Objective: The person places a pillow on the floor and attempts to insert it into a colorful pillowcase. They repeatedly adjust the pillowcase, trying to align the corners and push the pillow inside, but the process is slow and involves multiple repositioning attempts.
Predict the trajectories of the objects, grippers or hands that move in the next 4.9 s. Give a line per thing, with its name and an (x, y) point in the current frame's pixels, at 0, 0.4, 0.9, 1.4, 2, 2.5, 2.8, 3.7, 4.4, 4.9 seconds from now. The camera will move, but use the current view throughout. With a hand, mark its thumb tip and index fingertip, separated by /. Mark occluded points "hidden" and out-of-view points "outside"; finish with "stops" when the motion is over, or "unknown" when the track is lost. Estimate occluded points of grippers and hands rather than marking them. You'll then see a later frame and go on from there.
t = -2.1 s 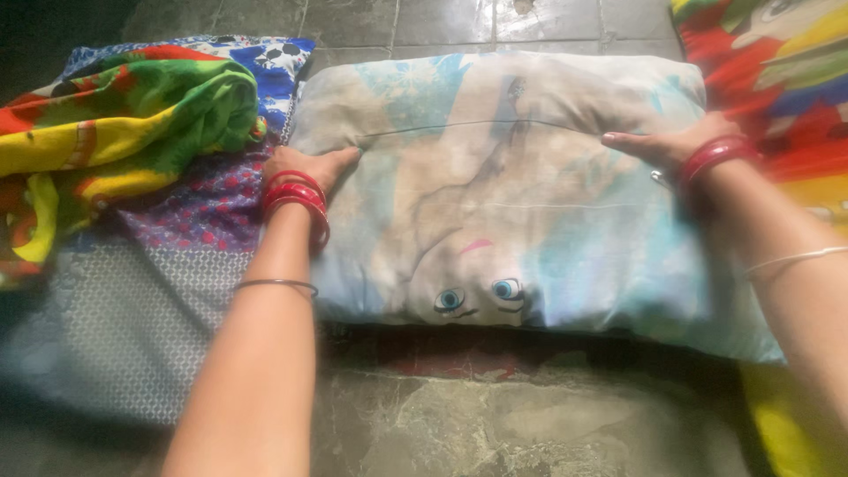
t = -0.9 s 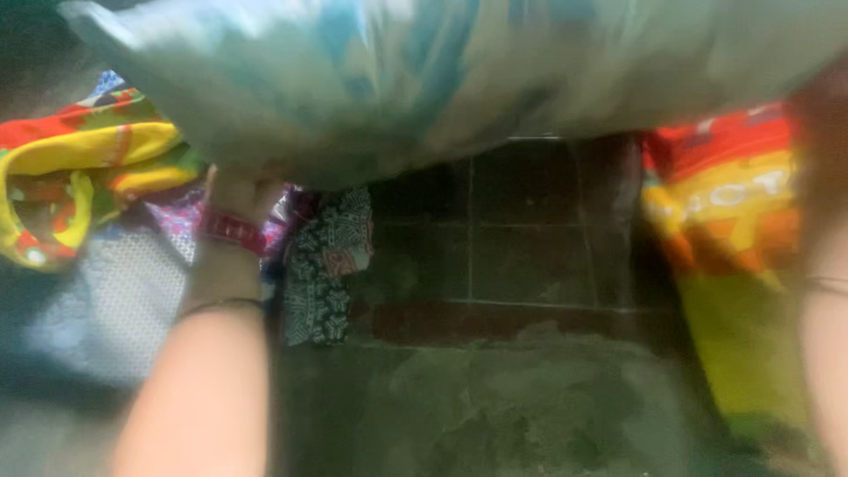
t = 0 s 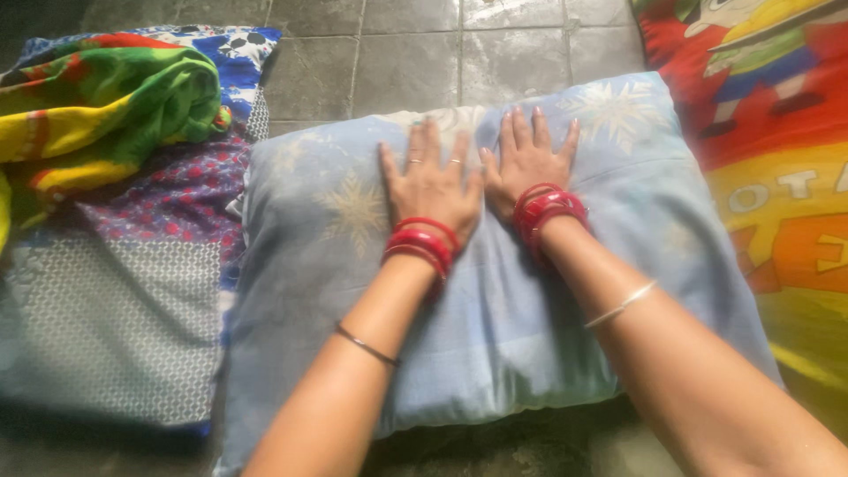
light blue printed pillow: (484, 265) (480, 262) (478, 271) (473, 258) (478, 267) (477, 268) (481, 270) (469, 227) (461, 220) (457, 216)
left hand: (470, 167)/(452, 127) (397, 141)/(383, 110) (383, 143)/(362, 114) (388, 152)/(375, 118) (428, 208)/(417, 161) (383, 170)/(357, 140) (348, 193)/(272, 163) (339, 162)/(298, 124) (337, 159)/(297, 123) (508, 164)/(494, 110)
right hand: (485, 151)/(508, 107) (493, 143)/(510, 104) (488, 154)/(503, 120) (506, 142)/(522, 106) (508, 150)/(521, 119) (508, 151)/(517, 120) (509, 152)/(520, 121) (493, 108)/(502, 75) (462, 187)/(506, 123) (485, 169)/(495, 105)

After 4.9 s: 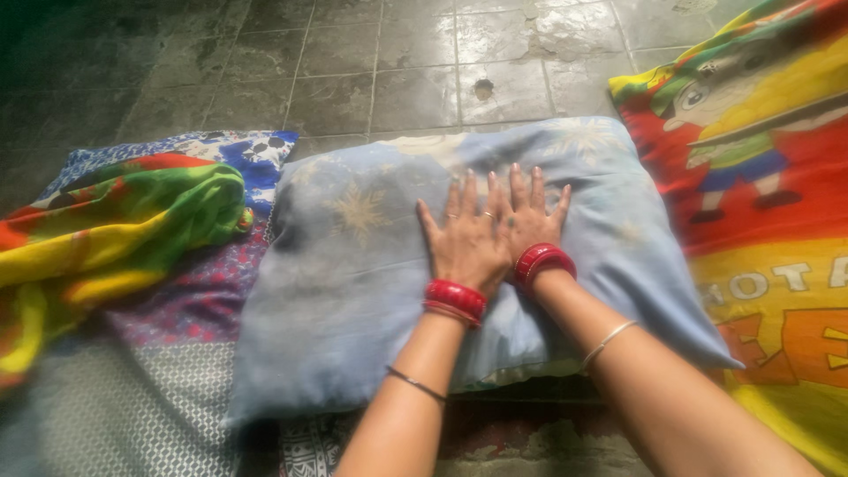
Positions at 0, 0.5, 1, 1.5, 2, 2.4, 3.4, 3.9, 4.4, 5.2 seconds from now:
left hand: (507, 219)/(492, 173) (354, 232)/(327, 194) (396, 224)/(364, 187) (337, 265)/(309, 225) (344, 268)/(309, 236) (367, 143)/(306, 100) (460, 189)/(437, 154) (439, 160)/(408, 128) (323, 160)/(278, 120) (386, 394)/(358, 270)
right hand: (487, 222)/(494, 168) (555, 202)/(582, 158) (531, 194)/(559, 153) (638, 234)/(663, 193) (492, 240)/(506, 194) (490, 245)/(502, 198) (491, 241)/(503, 195) (491, 244)/(501, 200) (494, 246)/(505, 202) (491, 330)/(510, 236)

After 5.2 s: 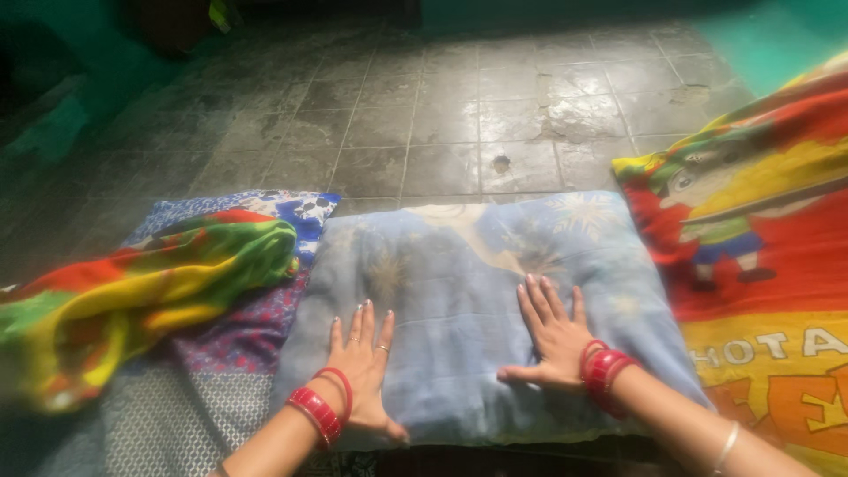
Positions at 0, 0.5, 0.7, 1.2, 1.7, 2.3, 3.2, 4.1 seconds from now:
left hand: (401, 433)/(381, 311) (418, 440)/(396, 317) (429, 436)/(393, 310) (420, 435)/(397, 315) (486, 311)/(438, 238) (482, 306)/(461, 264) (383, 320)/(379, 279) (397, 367)/(388, 320)
right hand: (505, 377)/(525, 287) (520, 335)/(525, 253) (574, 161)/(619, 96) (563, 222)/(589, 195) (506, 288)/(526, 243) (510, 291)/(527, 245) (514, 301)/(523, 258) (556, 303)/(582, 258)

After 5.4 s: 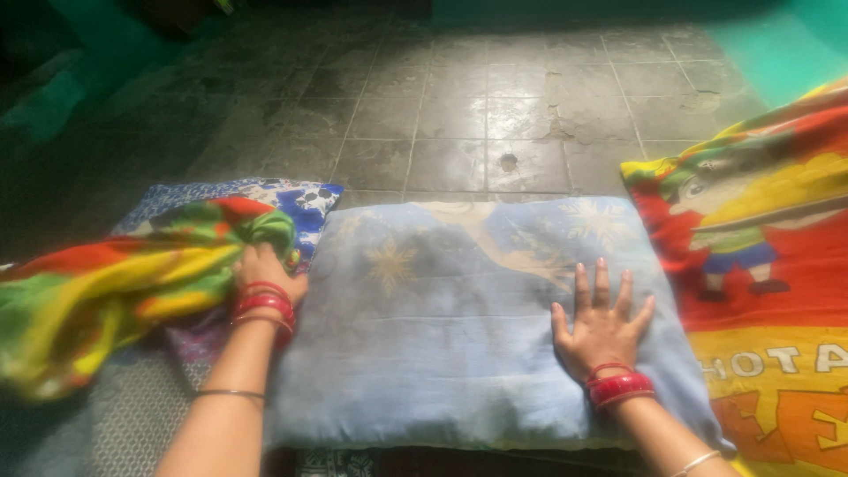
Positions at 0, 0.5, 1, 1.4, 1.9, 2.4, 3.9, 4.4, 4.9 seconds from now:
green, yellow and red pillowcase: (139, 285) (373, 288) (377, 291) (389, 281) (513, 298) (507, 307) (547, 316) (540, 327) (504, 306)
left hand: (303, 270)/(271, 248) (513, 352)/(497, 304) (513, 356)/(492, 311) (514, 334)/(484, 296) (605, 334)/(605, 299) (469, 367)/(464, 333) (510, 310)/(509, 296) (485, 332)/(493, 308) (344, 254)/(365, 230)
right hand: (556, 308)/(582, 264) (555, 313)/(579, 267) (576, 397)/(577, 301) (563, 382)/(582, 287) (584, 338)/(582, 308) (606, 309)/(596, 284) (608, 236)/(581, 235) (580, 252)/(561, 258) (621, 230)/(593, 239)

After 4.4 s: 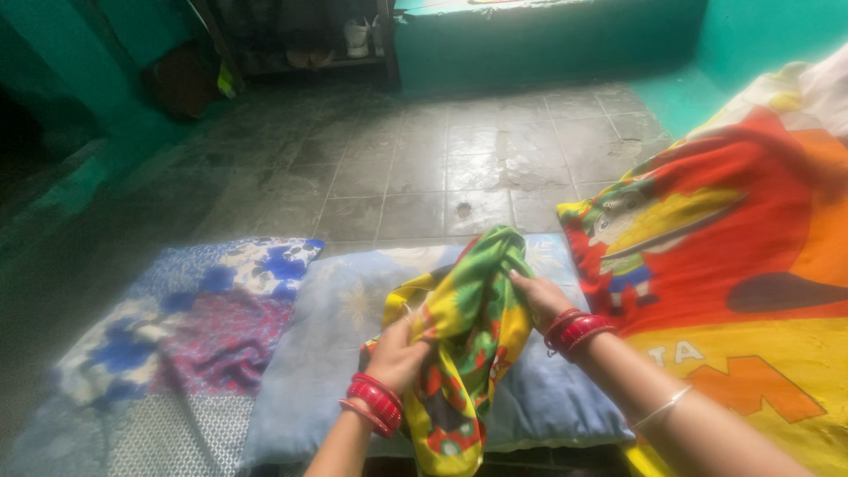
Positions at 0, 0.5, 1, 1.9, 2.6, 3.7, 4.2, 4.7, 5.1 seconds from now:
green, yellow and red pillowcase: (464, 331) (429, 315) (439, 330) (463, 342) (475, 347) (475, 329) (477, 350) (465, 350) (465, 293)
left hand: (426, 339)/(435, 320) (310, 282)/(327, 263) (360, 280)/(345, 268) (373, 301)/(375, 292) (369, 294)/(361, 281) (371, 319)/(399, 312) (374, 335)/(401, 325) (367, 319)/(393, 310) (360, 277)/(379, 264)
right hand: (511, 273)/(500, 278) (527, 252)/(516, 261) (520, 281)/(527, 280) (555, 254)/(566, 254) (516, 334)/(514, 314) (510, 284)/(505, 295) (529, 249)/(517, 257) (475, 309)/(473, 301) (539, 186)/(528, 187)

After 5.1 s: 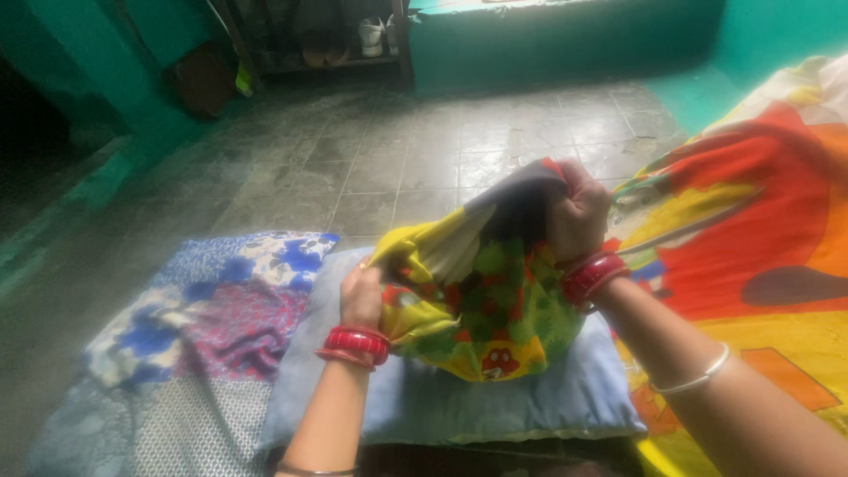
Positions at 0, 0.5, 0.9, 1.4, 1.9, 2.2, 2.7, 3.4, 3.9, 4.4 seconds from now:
green, yellow and red pillowcase: (477, 281) (480, 316) (493, 148) (476, 274) (457, 301) (454, 290) (485, 317) (463, 226) (476, 297) (452, 319)
left hand: (375, 265)/(393, 253) (399, 283)/(401, 283) (386, 228)/(385, 199) (360, 246)/(380, 220) (403, 362)/(404, 355) (448, 341)/(441, 291) (476, 408)/(484, 395) (301, 217)/(301, 215) (386, 317)/(376, 296) (468, 305)/(427, 265)
right hand: (551, 177)/(541, 178) (542, 220)/(530, 234) (547, 203)/(542, 180) (568, 200)/(555, 205) (576, 322)/(587, 329) (534, 272)/(525, 278) (607, 317)/(612, 308) (648, 123)/(632, 109) (589, 291)/(599, 297) (461, 425)/(466, 420)

